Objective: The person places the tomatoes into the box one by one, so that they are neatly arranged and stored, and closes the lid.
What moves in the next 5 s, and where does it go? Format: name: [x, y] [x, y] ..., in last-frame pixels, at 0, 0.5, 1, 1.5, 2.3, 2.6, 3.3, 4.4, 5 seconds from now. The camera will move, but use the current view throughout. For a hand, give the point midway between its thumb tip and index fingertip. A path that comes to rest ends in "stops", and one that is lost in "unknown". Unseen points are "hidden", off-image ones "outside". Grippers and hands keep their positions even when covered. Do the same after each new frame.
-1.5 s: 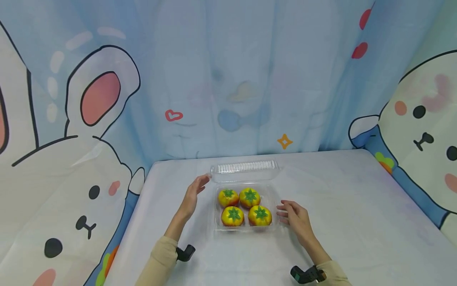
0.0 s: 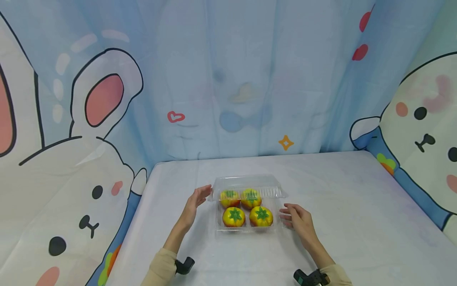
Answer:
right hand: [297, 202] [297, 203] [299, 205] [299, 209] [298, 207] [297, 210] [293, 214] stops

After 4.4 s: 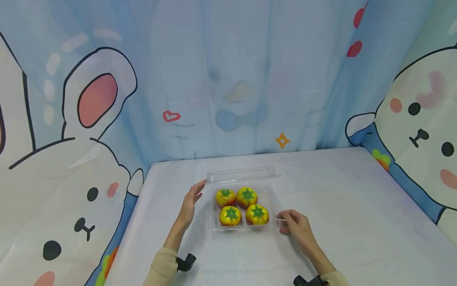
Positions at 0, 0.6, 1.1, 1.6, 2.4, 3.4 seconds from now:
left hand: [214, 183] [215, 187] [214, 192] [215, 196] [216, 201] [217, 202]

